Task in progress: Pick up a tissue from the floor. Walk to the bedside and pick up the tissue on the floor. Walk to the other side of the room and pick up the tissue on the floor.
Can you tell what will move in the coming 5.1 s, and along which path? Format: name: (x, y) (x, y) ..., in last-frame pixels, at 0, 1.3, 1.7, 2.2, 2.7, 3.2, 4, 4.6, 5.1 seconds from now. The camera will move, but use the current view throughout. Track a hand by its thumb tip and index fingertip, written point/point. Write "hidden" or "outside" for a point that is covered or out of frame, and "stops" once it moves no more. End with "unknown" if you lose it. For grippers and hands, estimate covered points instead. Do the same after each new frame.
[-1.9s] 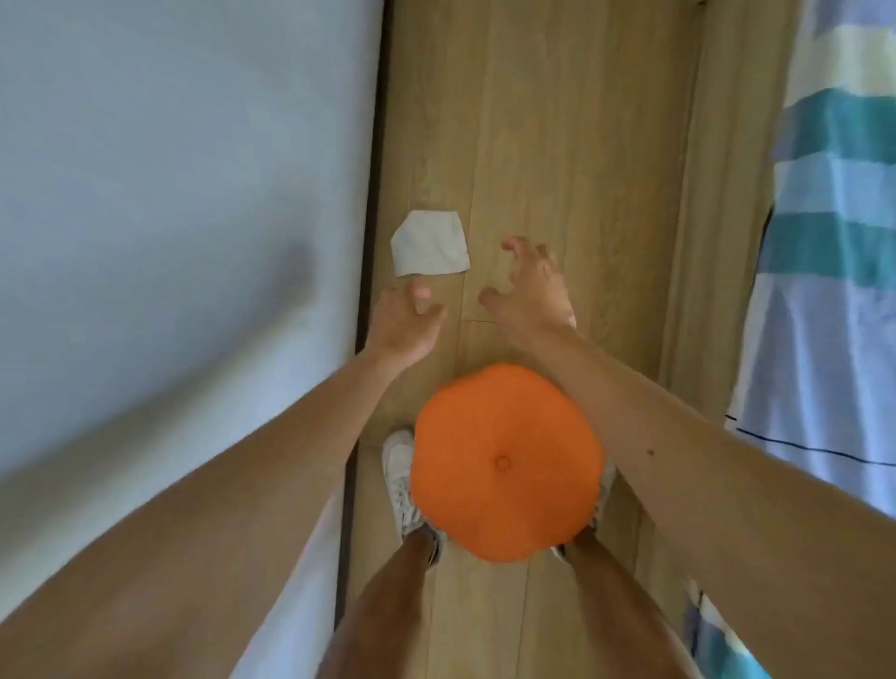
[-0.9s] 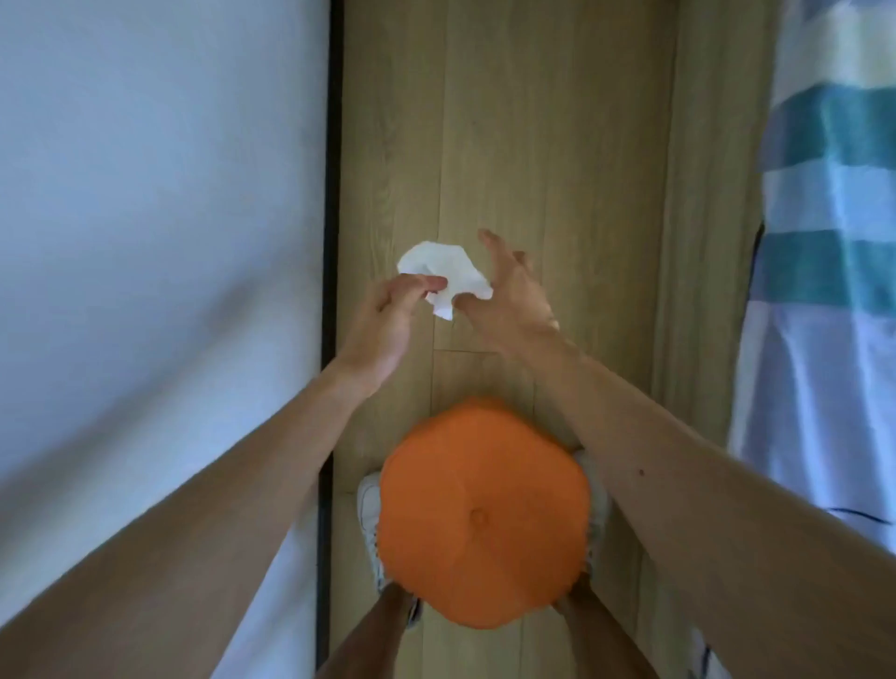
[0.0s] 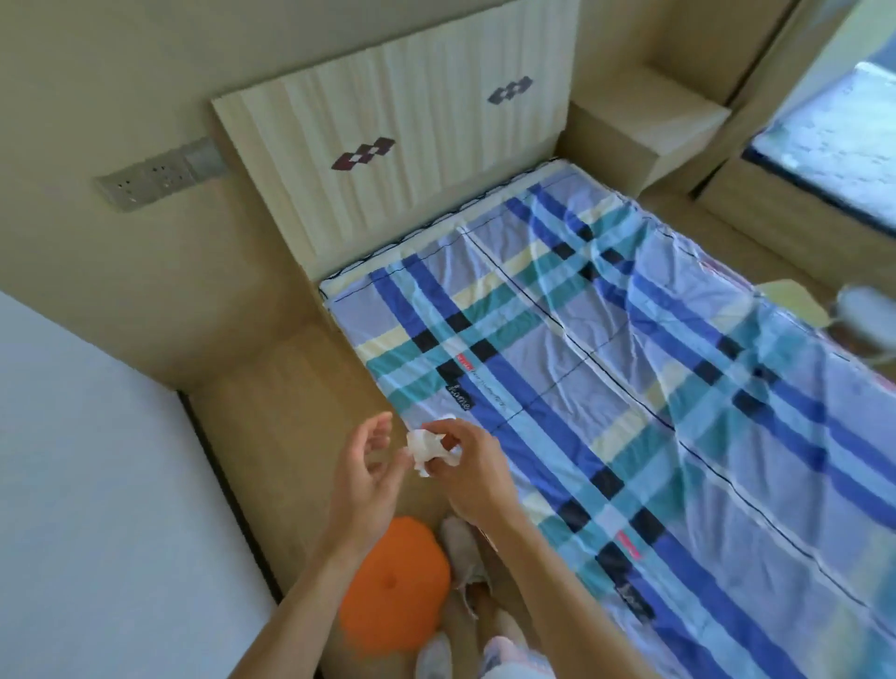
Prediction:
white tissue: (430, 449) outside outside outside outside hidden hidden hidden hidden
left hand: (408, 447)/(393, 415) outside outside outside outside unknown
right hand: (428, 460)/(421, 433) outside outside outside outside outside unknown

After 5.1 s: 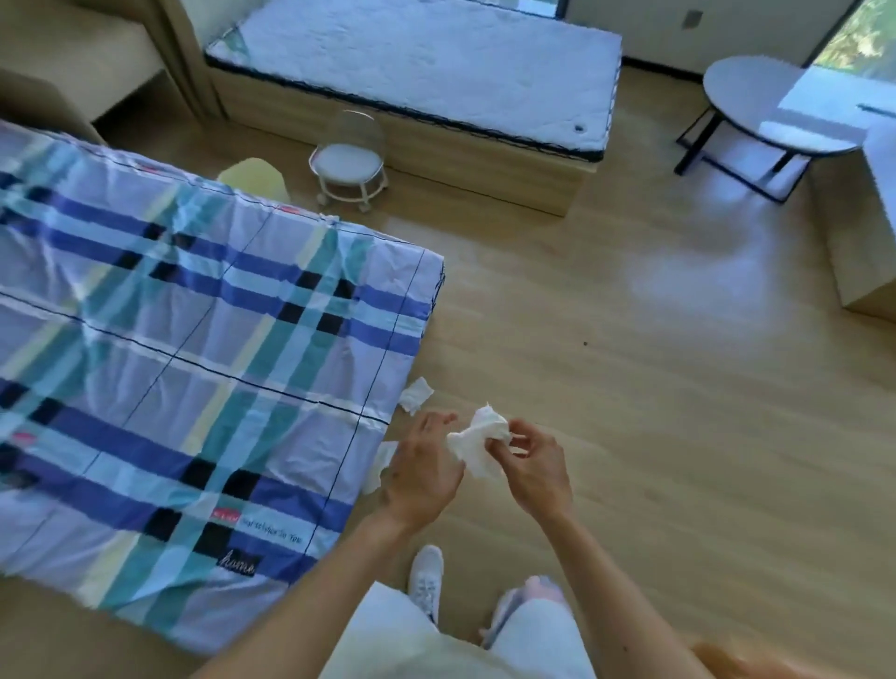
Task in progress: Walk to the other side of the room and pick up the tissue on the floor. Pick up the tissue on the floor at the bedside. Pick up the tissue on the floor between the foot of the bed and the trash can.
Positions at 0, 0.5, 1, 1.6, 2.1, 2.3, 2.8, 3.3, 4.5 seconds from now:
white square tissue: (479, 440) (491, 398) (461, 407) (413, 414) hidden hidden hidden hidden hidden
long creased white tissue: (381, 463) (381, 463) (381, 463) (381, 463) (419, 414) (452, 347) hidden hidden hidden
small wrinkled white tissue: (416, 395) (416, 395) (416, 395) (416, 395) (428, 398) (462, 351) hidden hidden hidden
left hand: (461, 463)/(457, 419) (452, 471)/(439, 463) (423, 459)/(405, 457) (417, 462)/(396, 458) (434, 419)/(424, 416) (478, 360)/(465, 353) (582, 176)/(552, 162) (547, 61)/(536, 55) (365, 101)/(354, 93)
right hand: (491, 440)/(490, 435) (501, 398)/(507, 397) (464, 408)/(467, 406) (414, 412)/(411, 406) (430, 400)/(433, 389) (463, 357)/(468, 356) (555, 177)/(558, 178) (541, 63)/(538, 64) (397, 106)/(391, 106)

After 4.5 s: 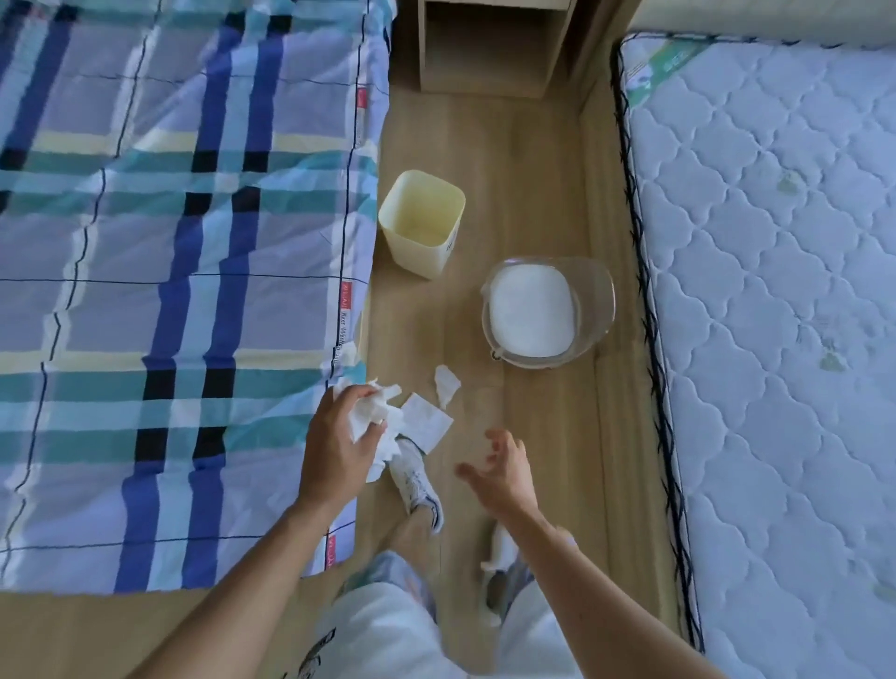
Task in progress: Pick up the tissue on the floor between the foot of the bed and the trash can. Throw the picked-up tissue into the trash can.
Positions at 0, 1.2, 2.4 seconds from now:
flat white tissue: (423, 423) (427, 397) (422, 197)
left hand: (381, 420)/(379, 395) (403, 377)/(398, 369) (418, 204)/(405, 210)
right hand: (457, 465)/(485, 434) (442, 401)/(442, 396) (464, 235)/(479, 227)

